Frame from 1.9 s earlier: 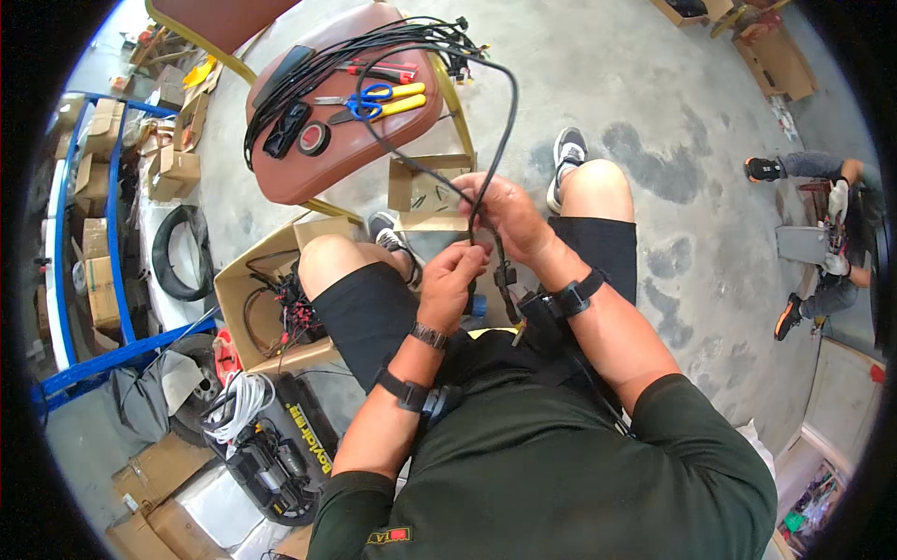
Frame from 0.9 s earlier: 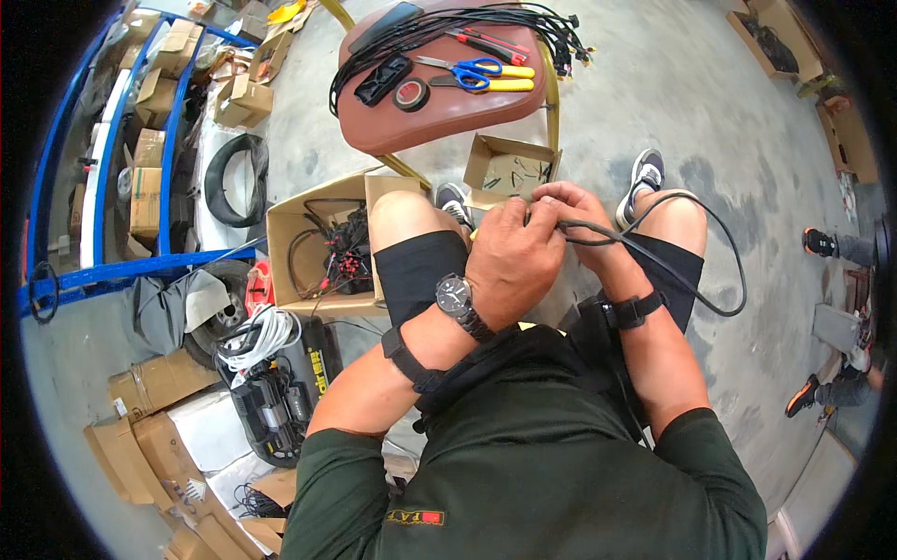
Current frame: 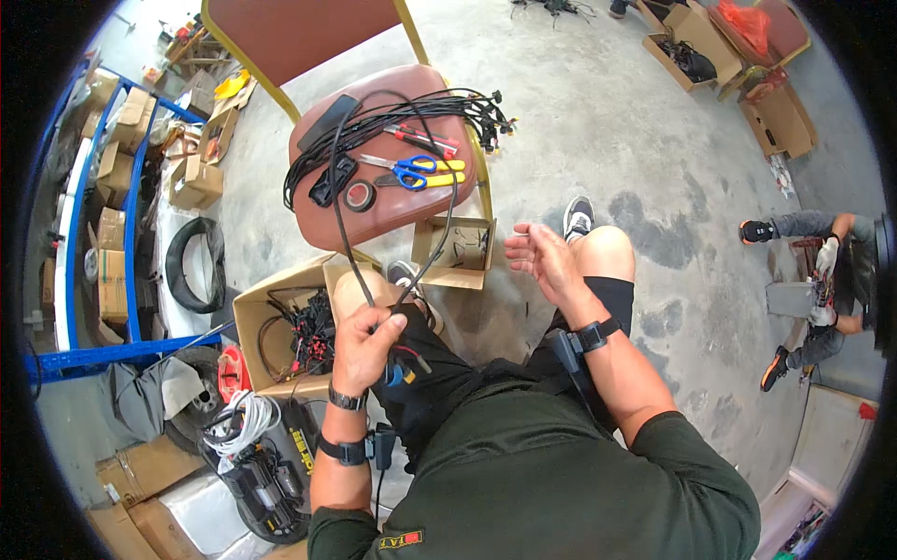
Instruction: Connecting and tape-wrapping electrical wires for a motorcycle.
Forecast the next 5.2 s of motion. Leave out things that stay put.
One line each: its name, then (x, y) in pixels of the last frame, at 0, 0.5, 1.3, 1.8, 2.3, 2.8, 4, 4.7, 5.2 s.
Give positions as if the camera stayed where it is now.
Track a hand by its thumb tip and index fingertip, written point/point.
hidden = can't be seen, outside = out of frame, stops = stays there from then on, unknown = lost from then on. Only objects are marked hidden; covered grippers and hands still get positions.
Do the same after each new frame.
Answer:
black cable with connectors: (392, 92) (567, 184) (499, 104) (553, 154) (573, 155) (566, 181) (568, 236) (485, 308) (475, 277)
left hand: (401, 321)/(398, 331) (438, 362)/(427, 361) (439, 330)/(439, 340) (419, 296)/(451, 315) (474, 341)/(473, 322) (458, 345)/(460, 335) (387, 378)/(389, 370) (347, 360)/(351, 352) (350, 361)/(356, 351)
right hand: (530, 229)/(515, 228) (556, 192)/(546, 191) (535, 245)/(525, 244) (508, 275)/(499, 295) (485, 271)/(483, 294) (516, 273)/(491, 267) (582, 241)/(574, 223) (592, 317)/(558, 288) (593, 311)/(564, 261)

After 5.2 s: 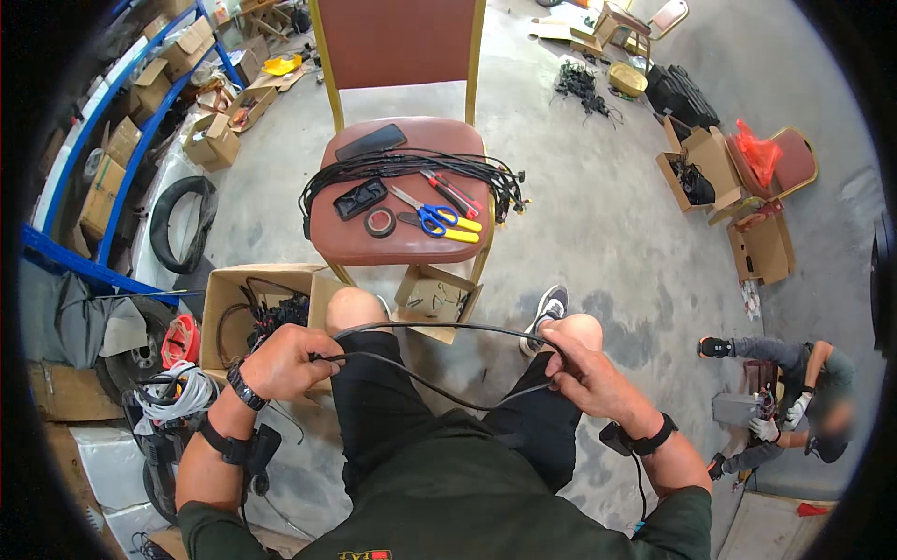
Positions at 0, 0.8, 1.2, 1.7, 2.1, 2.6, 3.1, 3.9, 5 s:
black cable with connectors: (469, 328) (463, 338) (465, 389) (559, 340) (494, 363) (486, 342) (479, 303) (488, 310) (476, 330)
yellow-handled wire stripper: (446, 225) (446, 225) (446, 225) (446, 225) (446, 225) (446, 225) (446, 225) (450, 236) (516, 373)
left hand: (330, 370)/(338, 363) (326, 369)/(332, 360) (327, 398)/(342, 389) (418, 355)/(421, 345) (460, 363)/(463, 346) (488, 358)/(492, 340) (467, 325)/(467, 314) (477, 327)/(482, 319) (462, 346)/(464, 338)
right hand: (560, 381)/(546, 333) (555, 395)/(542, 330) (576, 405)/(560, 369) (669, 366)/(656, 338) (546, 370)/(542, 360) (504, 352)/(501, 337) (468, 277)/(467, 265) (457, 221)/(462, 211) (516, 386)/(512, 372)

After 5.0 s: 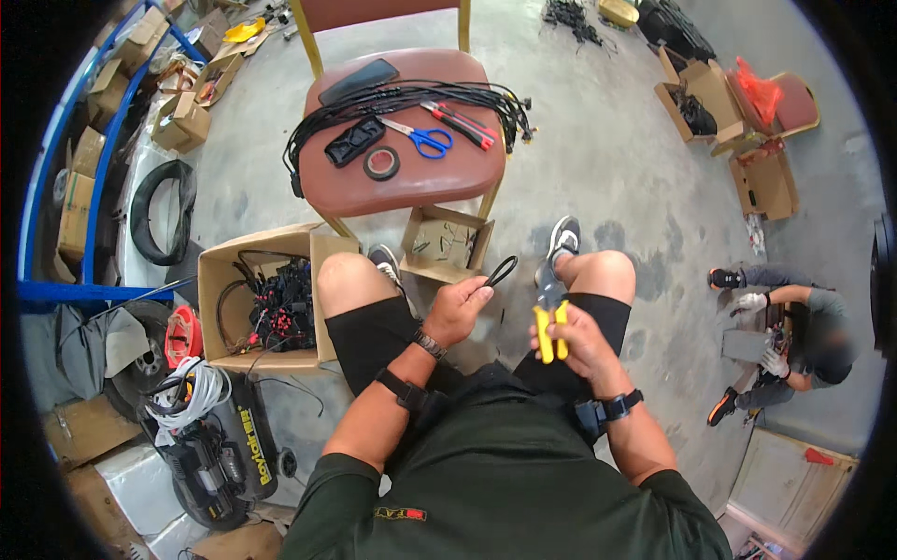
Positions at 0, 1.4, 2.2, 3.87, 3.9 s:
black cable with connectors: (500, 272) (507, 304) hidden (487, 323) (487, 324)
yellow-handled wire stripper: (551, 315) (544, 318) (546, 327) (530, 340) (529, 341)
left hand: (488, 290)/(488, 282) (492, 320)/(496, 313) unknown
right hand: (551, 329)/(544, 314) (561, 332)/(557, 328) (566, 333)/(552, 326) (533, 354)/(519, 351) (533, 354)/(519, 352)

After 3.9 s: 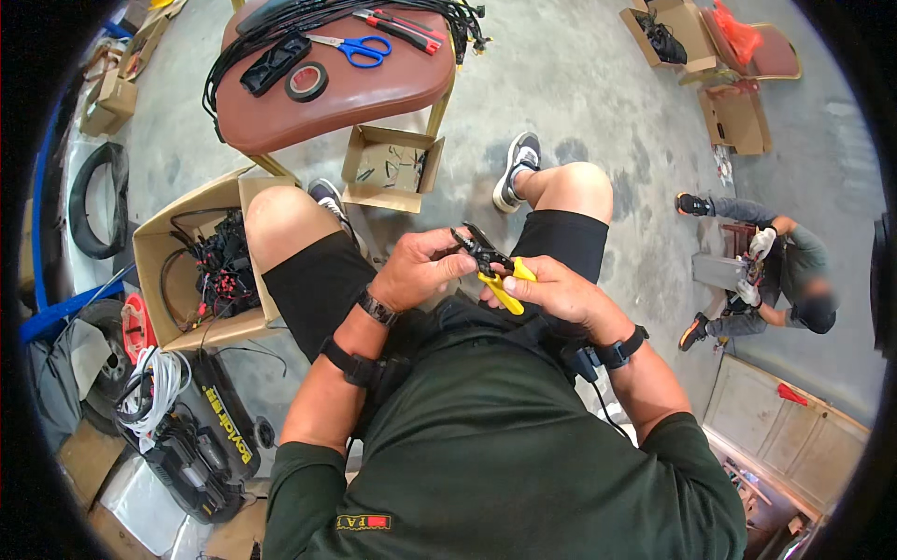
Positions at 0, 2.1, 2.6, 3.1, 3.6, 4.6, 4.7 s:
black cable with connectors: (446, 253) (439, 264) (447, 273) (445, 272) (438, 278) (440, 286) (439, 285)
yellow-handled wire stripper: (498, 270) (496, 272) (498, 282) (489, 284) (491, 290) (495, 300) (495, 301)
left hand: (472, 264)/(480, 243) (458, 272)/(463, 261) (475, 290)/(479, 270) (472, 288)/(478, 268) (473, 295)/(473, 274) (472, 305)/(473, 285) (470, 306)/(472, 287)
right hand: (503, 285)/(486, 283) (500, 288)/(485, 288) (501, 304)/(487, 300) (493, 309)/(476, 305) (503, 315)/(486, 308) (510, 323)/(493, 313) (512, 326)/(495, 316)

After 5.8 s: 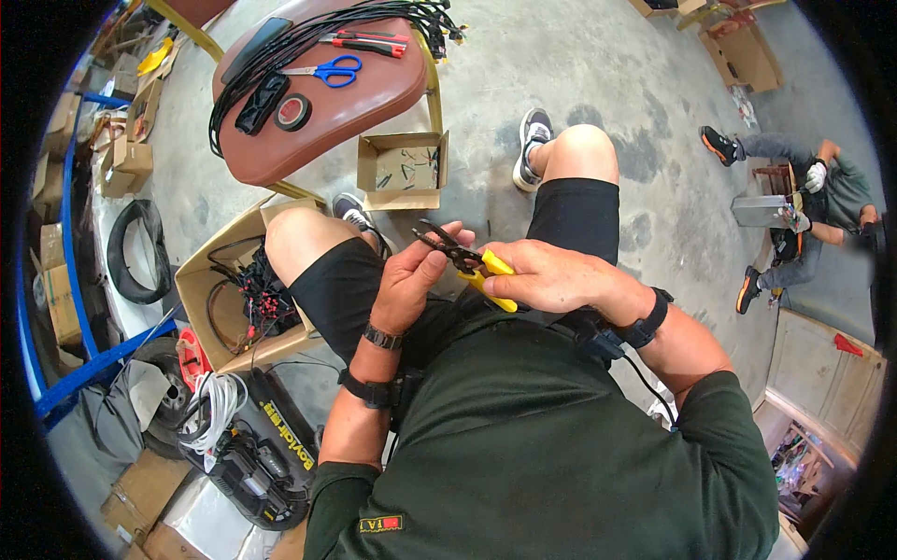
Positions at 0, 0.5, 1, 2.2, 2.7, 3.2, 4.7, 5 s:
black cable with connectors: (440, 246) (441, 249) (442, 250) (442, 272) (439, 272) stops
yellow-handled wire stripper: (474, 265) (476, 265) (480, 259) (493, 278) (491, 280) stops
left hand: (443, 255)/(457, 225) (446, 253)/(459, 228) (450, 253)/(458, 230) (469, 280)/(475, 259) (462, 277)/(467, 258) (463, 284)/(467, 270) (460, 274)/(464, 252) (459, 274)/(461, 253)
right hand: (489, 289)/(489, 283) (489, 285)/(481, 284) (485, 283)/(486, 282) (507, 301)/(496, 297) (503, 305)/(489, 300) (499, 305)/(491, 305) (492, 301)/(492, 293) (490, 302)/(489, 301)

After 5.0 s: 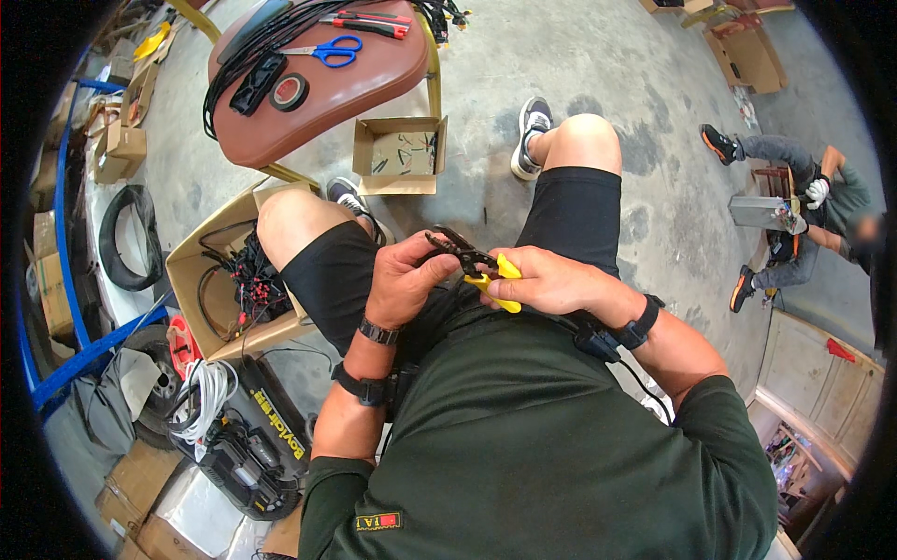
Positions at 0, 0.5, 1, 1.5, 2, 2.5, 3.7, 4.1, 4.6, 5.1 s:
black cable with connectors: (430, 256) (437, 261) (455, 262) (448, 257) (448, 252) (443, 248) (435, 193) (435, 193) (443, 203) (445, 124)
yellow-handled wire stripper: (482, 269) (495, 261) (522, 264) (508, 265) (505, 257) (506, 253) (374, 72) (329, 56) stops
left hand: (457, 259)/(459, 238) (464, 265)/(471, 246) (491, 277)/(497, 247) (481, 272)/(490, 248) (479, 266)/(488, 243) (464, 259)/(470, 236) (444, 199)/(447, 193) (444, 195)/(450, 189) (438, 184)/(445, 180) (383, 253)/(367, 218)
right hand: (488, 290)/(487, 289) (506, 282)/(493, 270) (535, 289)/(511, 274) (512, 290)/(504, 286) (506, 278)/(514, 282) (511, 269)/(504, 265) (399, 91)/(397, 75) (358, 73)/(343, 45) (453, 235)/(448, 223) (431, 157)/(418, 156)

